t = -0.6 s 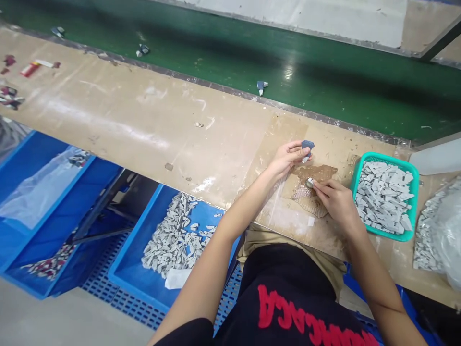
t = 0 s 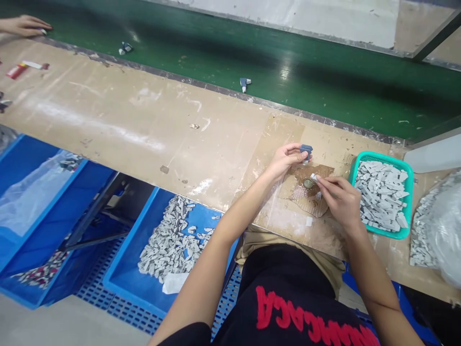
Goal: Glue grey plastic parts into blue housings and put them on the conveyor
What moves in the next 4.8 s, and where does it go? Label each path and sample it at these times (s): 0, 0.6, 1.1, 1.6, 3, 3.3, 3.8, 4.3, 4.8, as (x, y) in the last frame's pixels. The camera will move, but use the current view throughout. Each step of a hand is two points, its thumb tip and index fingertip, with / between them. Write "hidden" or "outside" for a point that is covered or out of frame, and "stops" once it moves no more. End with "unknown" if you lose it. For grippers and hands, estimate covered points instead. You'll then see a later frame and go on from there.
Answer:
blue housing: (306, 150) (317, 173) (318, 177) (309, 177) (270, 103) stops
blue housing: hidden hidden (422, 117) (422, 117) (422, 117) (420, 110) (429, 116) (357, 149) (340, 142)
small grey plastic part: (314, 177) (334, 174) (328, 173) (324, 169) hidden hidden hidden hidden hidden
left hand: (312, 154)/(307, 150) (326, 181)/(324, 170) (328, 184)/(327, 171) (329, 178)/(324, 163) (328, 106)/(325, 90) (372, 116)/(365, 104) (359, 120)/(363, 111) (317, 149)/(311, 143) (315, 149)/(317, 144)
right hand: (318, 186)/(311, 178) (339, 182)/(341, 173) (333, 184)/(326, 175) (331, 179)/(324, 169) (361, 189)/(350, 189) (373, 175)/(365, 174) (412, 170)/(393, 165) (386, 182)/(376, 176) (404, 181)/(400, 177)

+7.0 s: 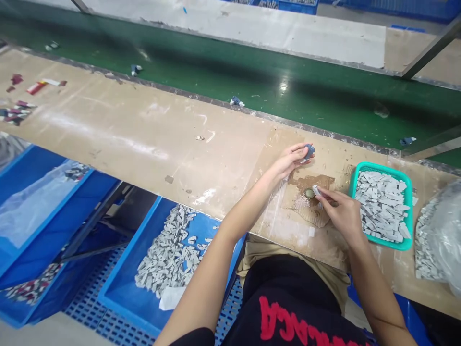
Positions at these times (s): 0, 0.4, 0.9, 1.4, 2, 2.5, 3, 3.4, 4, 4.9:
blue housing: (309, 151) (311, 149) (313, 150) (311, 151) (321, 165) (332, 184) (331, 183) (321, 180) (296, 163) (259, 98)
blue housing: (408, 141) (408, 141) (408, 141) (408, 141) (408, 141) (408, 141) (408, 141) (408, 141) (408, 141) (313, 112)
small grey plastic part: (316, 189) (309, 191) (307, 191) (310, 190) (343, 182) (347, 184) (342, 180) (333, 176) hidden hidden
left hand: (309, 149)/(311, 145) (309, 148)/(313, 144) (312, 149)/(314, 146) (314, 150)/(312, 149) (327, 171)/(322, 163) (338, 193)/(338, 179) (341, 191)/(337, 179) (339, 186)/(335, 172) (309, 161)/(310, 152) (308, 116)/(308, 112)
right hand: (317, 194)/(315, 188) (313, 197)/(309, 194) (312, 197)/(308, 193) (317, 196)/(311, 190) (344, 189)/(345, 181) (352, 192)/(354, 182) (348, 192)/(343, 182) (338, 186)/(332, 178) (360, 180)/(362, 173) (413, 174)/(392, 168)

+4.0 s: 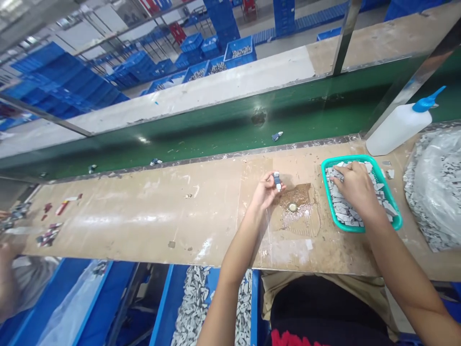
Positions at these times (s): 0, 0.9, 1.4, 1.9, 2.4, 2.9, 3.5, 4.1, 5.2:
blue housing: (277, 181) (227, 139) stops
blue housing: (277, 136) (267, 137) (274, 173) (270, 179) (268, 175) (271, 174) (272, 173) (294, 189) (300, 194)
small grey plastic part: hidden (346, 166) (320, 191) (297, 196) (288, 204) (287, 205) (286, 203) (301, 192) (296, 192)
left hand: (276, 180)/(274, 172) (268, 139)/(267, 135) (282, 176)/(276, 164) (280, 184)/(279, 171) (273, 179)/(274, 169) (274, 179)/(275, 170) (271, 177)/(272, 171) (292, 196)/(293, 189) (297, 199)/(301, 187)
right hand: (332, 176)/(331, 168) (354, 161)/(343, 159) (320, 193)/(312, 188) (301, 200)/(296, 195) (295, 208)/(289, 207) (294, 211)/(288, 209) (297, 208)/(286, 202) (309, 197)/(303, 191) (302, 200)/(294, 195)

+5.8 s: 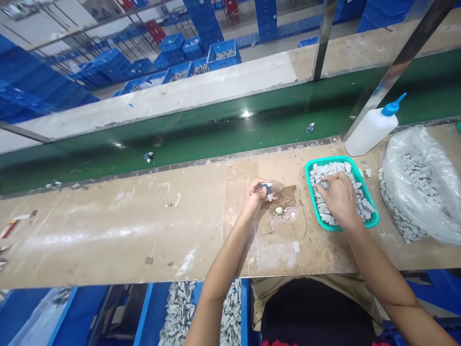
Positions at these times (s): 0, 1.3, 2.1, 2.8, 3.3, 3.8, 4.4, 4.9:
blue housing: (268, 190) (156, 163) stops
blue housing: (310, 128) (284, 143) (267, 165) (248, 189) (251, 188) (254, 186) (258, 185) (279, 200)
small grey plastic part: hidden (321, 177) (276, 209) (274, 208) (274, 210) (274, 205) (273, 207) (283, 198)
left hand: (271, 187)/(268, 184) (285, 146)/(283, 148) unknown
right hand: (319, 182)/(321, 179) (317, 182)/(315, 176) (280, 215)/(279, 216) (281, 211)/(274, 209) (280, 214)/(275, 213) (281, 211)/(273, 207) (282, 211)/(273, 208) (293, 202)/(282, 197)

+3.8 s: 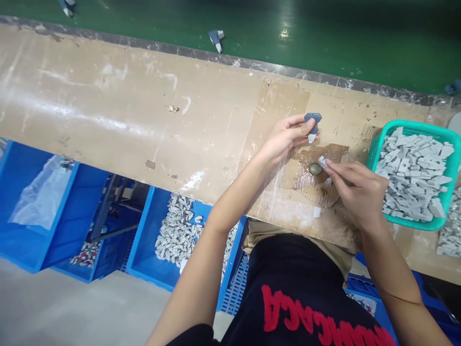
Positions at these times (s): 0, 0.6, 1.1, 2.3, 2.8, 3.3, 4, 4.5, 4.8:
blue housing: (312, 123) (316, 126) (336, 158) (326, 161) (317, 156) (290, 103) (252, 48) stops
blue housing: (453, 87) (453, 87) (453, 87) (453, 87) (453, 87) (453, 87) (354, 49) (371, 92) (340, 100)
small grey plastic part: (322, 161) (322, 163) (359, 158) (344, 157) hidden hidden hidden hidden hidden
small grey plastic part: hidden hidden hidden hidden hidden hidden hidden (413, 154) (331, 166)
left hand: (316, 122)/(320, 122) (326, 131)/(321, 124) (349, 169)/(347, 157) (340, 162)/(347, 154) (347, 153)/(337, 146) (316, 92)/(312, 85) (328, 65)/(328, 58) (326, 109)/(322, 97) unknown
right hand: (328, 172)/(321, 164) (331, 172)/(321, 165) (365, 168)/(367, 156) (362, 174)/(352, 157) (442, 163)/outside (391, 162)/(386, 148) (431, 146)/(417, 143) (407, 162)/(397, 155) (333, 170)/(328, 159)

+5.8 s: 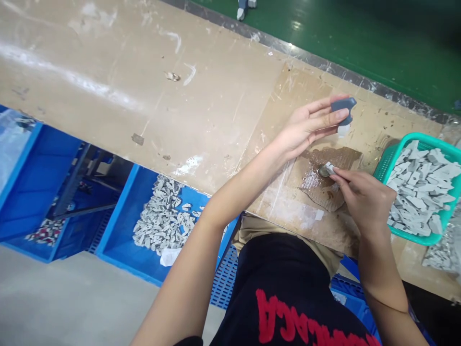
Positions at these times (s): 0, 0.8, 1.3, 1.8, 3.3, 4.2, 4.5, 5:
blue housing: (343, 109) (365, 168) (360, 166) (330, 155) (274, 34) stops
blue housing: hidden outside outside outside (422, 75) (364, 143) (337, 116) (330, 113)
small grey plastic part: (329, 167) (383, 170) (379, 163) hidden hidden hidden hidden hidden
small grey plastic part: hidden hidden hidden hidden outside (354, 162) (334, 167) (325, 168)
left hand: (342, 115)/(353, 95) (369, 176)/(375, 162) (379, 177)/(373, 157) (374, 154)/(362, 147) (378, 92)/(374, 70) (359, 141)/(353, 130) (343, 117)/(334, 104) (337, 114)/(331, 101)
right hand: (335, 178)/(331, 171) (390, 177)/(394, 167) (376, 177)/(390, 163) (422, 168)/(418, 152) outside/(455, 152) (355, 170)/(348, 159) (339, 174)/(335, 166) (328, 176)/(321, 172)

